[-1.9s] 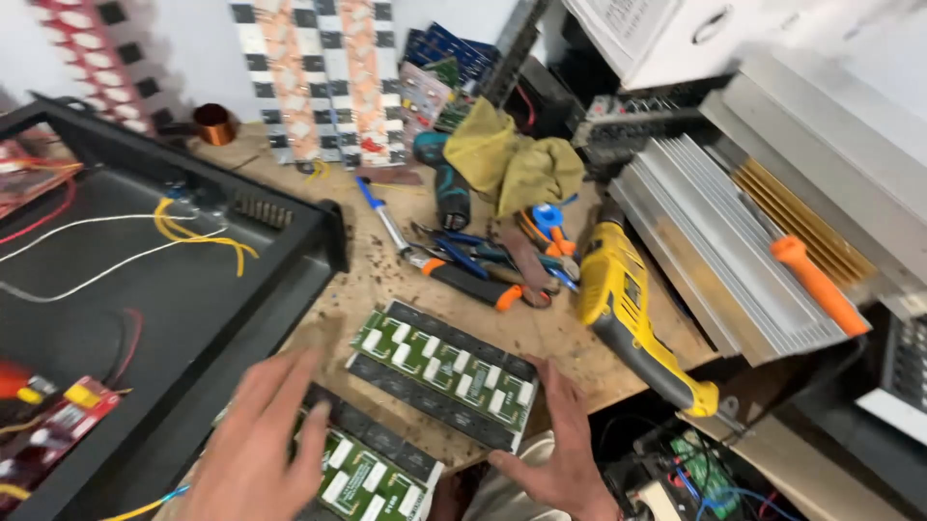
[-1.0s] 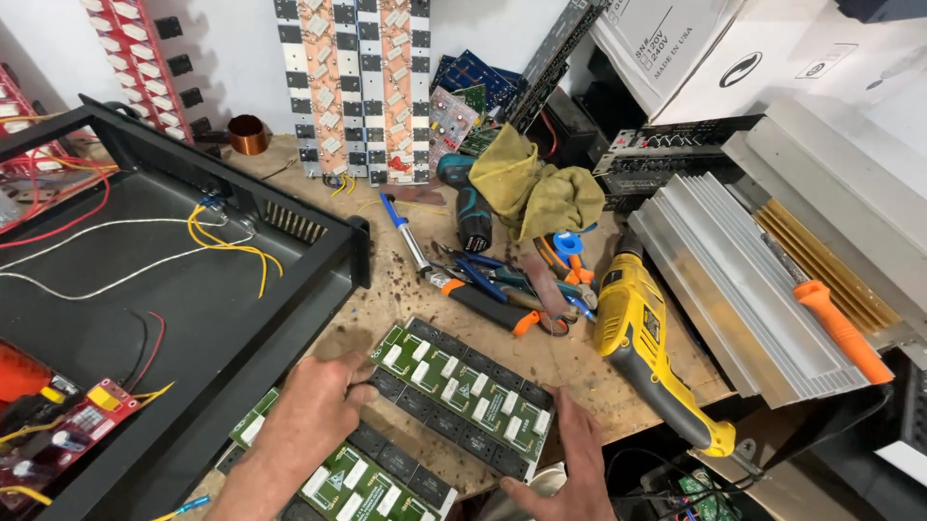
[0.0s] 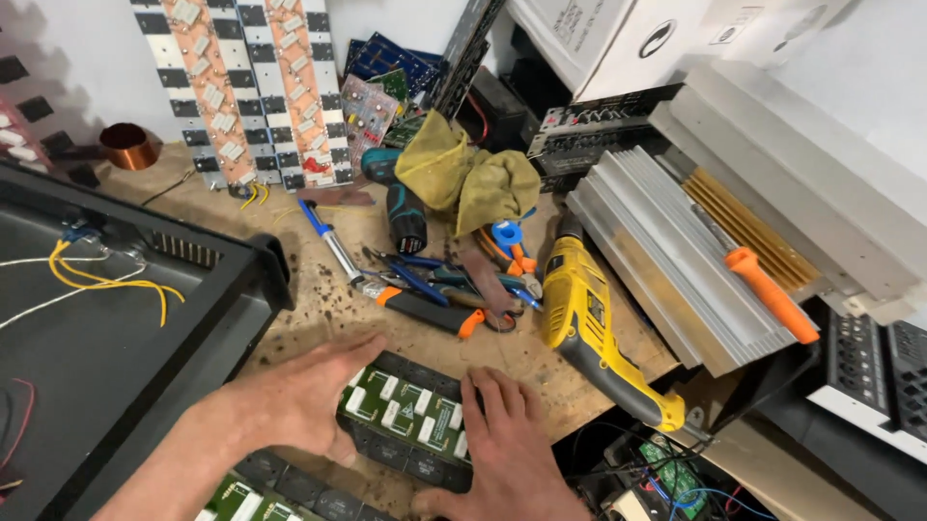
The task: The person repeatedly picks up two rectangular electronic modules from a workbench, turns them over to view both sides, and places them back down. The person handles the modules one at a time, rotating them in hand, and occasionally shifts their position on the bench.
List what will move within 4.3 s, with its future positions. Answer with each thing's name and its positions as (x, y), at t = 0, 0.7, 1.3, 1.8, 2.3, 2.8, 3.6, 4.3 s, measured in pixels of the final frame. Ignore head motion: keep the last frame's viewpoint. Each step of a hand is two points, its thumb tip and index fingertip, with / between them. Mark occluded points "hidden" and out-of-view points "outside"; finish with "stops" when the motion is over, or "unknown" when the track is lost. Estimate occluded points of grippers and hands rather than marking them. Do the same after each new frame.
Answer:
green circuit module with white resistors and black transistors: (417, 417) (403, 407) (401, 410) (396, 403) (390, 400) (378, 394) (378, 398) (385, 405)
left hand: (353, 461)/(385, 333) (334, 444)/(347, 328) (338, 450)/(346, 329) (333, 438)/(345, 327) (334, 447)/(349, 329) (317, 439)/(346, 329) (315, 435)/(355, 330) (331, 453)/(369, 341)
right hand: (415, 494)/(463, 383) (404, 306)/(403, 321) (367, 346)/(379, 349) (350, 348)/(369, 345) (338, 389)/(368, 332) (313, 444)/(361, 343) (331, 446)/(363, 342) (344, 465)/(394, 352)

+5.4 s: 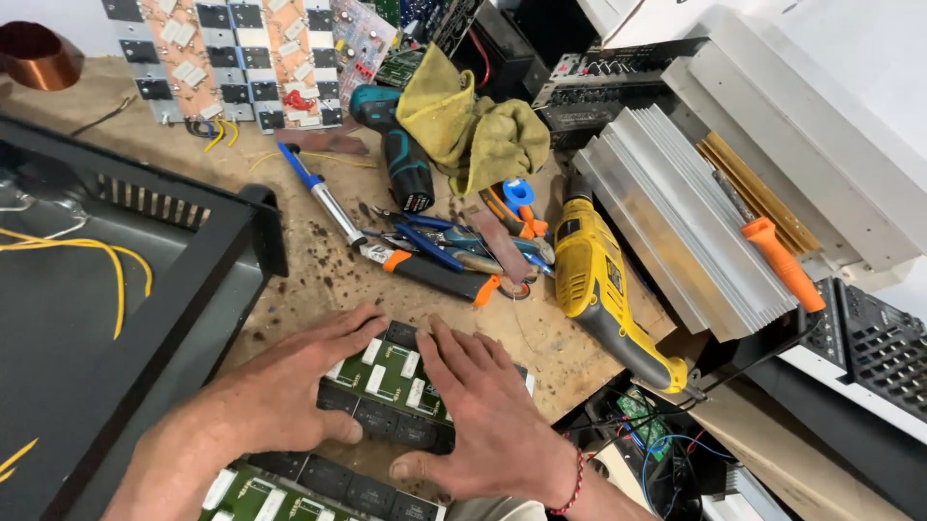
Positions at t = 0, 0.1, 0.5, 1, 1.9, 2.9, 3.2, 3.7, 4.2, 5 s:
green circuit module with white resistors and black transistors: (420, 385) (420, 388) (413, 388) (492, 394) (454, 499) outside (475, 344) (417, 387) (410, 384) (423, 392)
left hand: (355, 434)/(387, 317) (356, 442)/(386, 318) (361, 393)/(379, 324) (390, 371)/(345, 259) (434, 497)/(343, 428) outside/(356, 384) (236, 445)/(207, 382) (295, 399)/(273, 345) (340, 387)/(337, 316) (342, 449)/(367, 310)
right hand: (392, 469)/(417, 334) (393, 478)/(416, 335) (453, 471)/(437, 348) (586, 396)/(548, 415) outside/(538, 436) outside (495, 430)/(503, 330) (423, 459)/(444, 365) (424, 465)/(438, 358) (544, 385)/(561, 306)

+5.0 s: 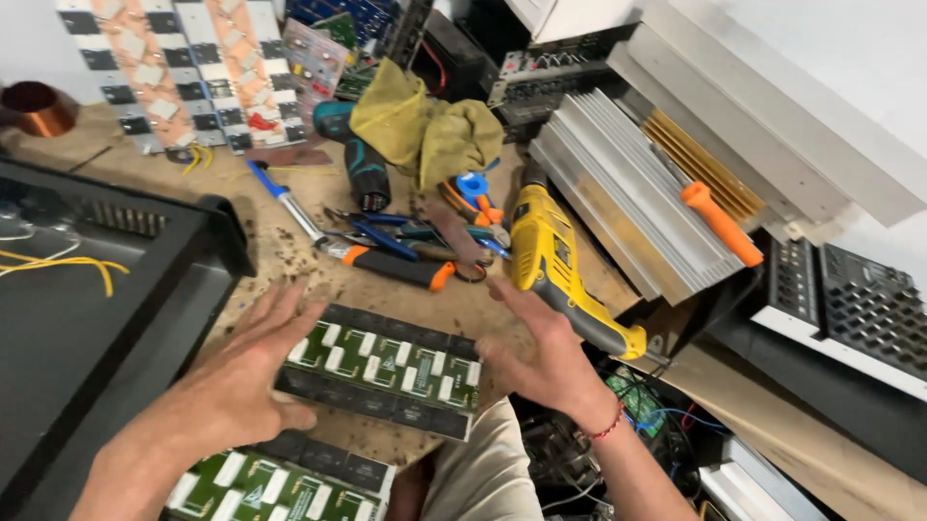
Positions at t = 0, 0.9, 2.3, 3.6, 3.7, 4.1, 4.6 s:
left hand: (308, 420)/(325, 298) (326, 415)/(365, 302) (334, 413)/(368, 303) (349, 422)/(380, 309) (348, 425)/(378, 307) (343, 423)/(378, 308) (343, 418)/(377, 310)
right hand: (477, 349)/(493, 278) (420, 427)/(455, 331) (411, 431)/(445, 336) (461, 455)/(483, 341) (461, 455)/(482, 339) (455, 448)/(483, 341) (457, 463)/(485, 343)

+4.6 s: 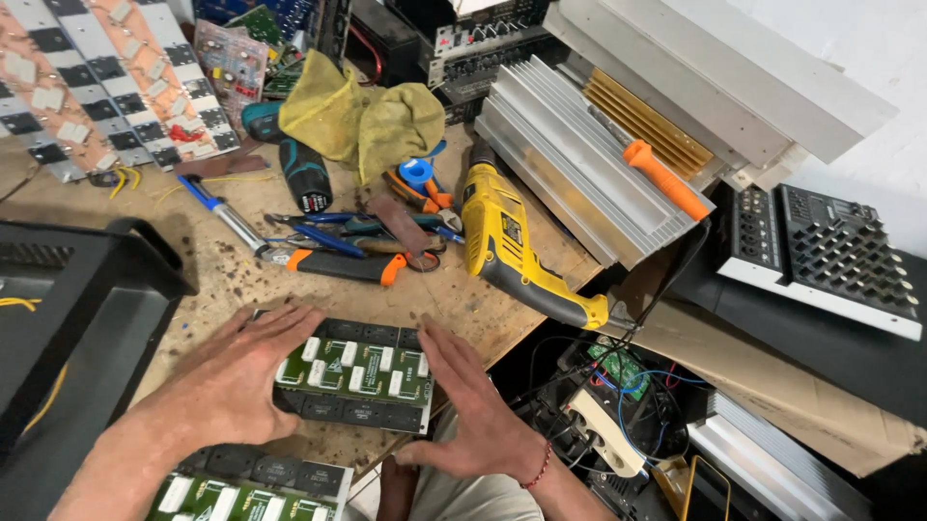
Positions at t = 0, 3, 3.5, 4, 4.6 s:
right hand: (399, 457)/(419, 332) (341, 518)/(332, 475) outside/(323, 483) outside/(294, 470) outside/(304, 466)

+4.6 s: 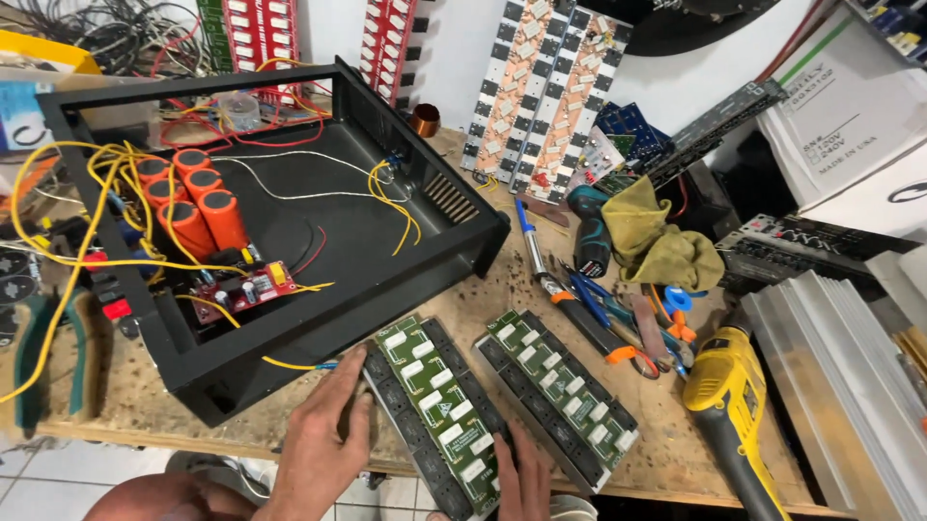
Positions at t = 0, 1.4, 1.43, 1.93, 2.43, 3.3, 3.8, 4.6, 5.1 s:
green circuit module with white resistors and black transistors: (439, 408) (441, 410) (441, 411) (430, 404) (430, 408) (438, 408) (411, 401) (397, 402) (405, 408)
left hand: (362, 401)/(361, 351) (356, 407)/(350, 358) (355, 409)/(349, 357) (348, 409)/(338, 355) (353, 407)/(344, 346) (360, 408)/(357, 349) (300, 382)/(305, 342) (334, 416)/(329, 347) (336, 417)/(328, 343)
right hand: (443, 486)/(492, 433) (506, 485)/(518, 432) (511, 486)/(522, 434) outside/(530, 432) outside/(530, 436) outside/(544, 454) outside/(531, 443) (489, 426)/(482, 429) (480, 485)/(493, 431)

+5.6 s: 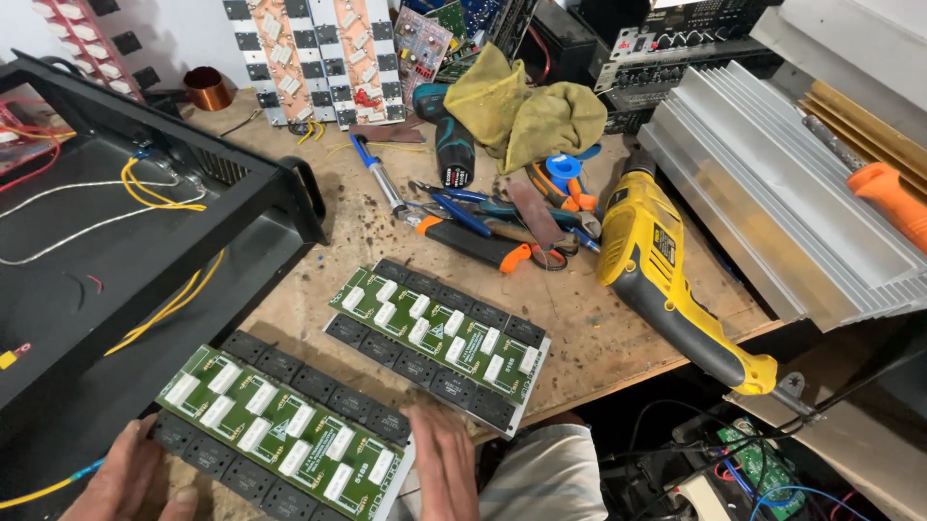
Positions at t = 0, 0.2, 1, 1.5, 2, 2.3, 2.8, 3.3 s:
green circuit module with white resistors and black transistors: (282, 436) (291, 432) (279, 442) (275, 441) (272, 439) (280, 430) (294, 447) (313, 460)
left hand: (189, 492)/(139, 415) (191, 492)/(144, 419) (186, 499)/(136, 423) (183, 497)/(136, 419) (190, 486)/(136, 420) (181, 477)/(139, 419) (179, 478)/(169, 427) (173, 447)/(156, 415)
right hand: (366, 478)/(407, 407) (402, 437)/(411, 400) outside/(417, 406) outside/(421, 404) outside/(418, 402) outside/(432, 405) (410, 517)/(453, 435) (468, 515)/(486, 452)

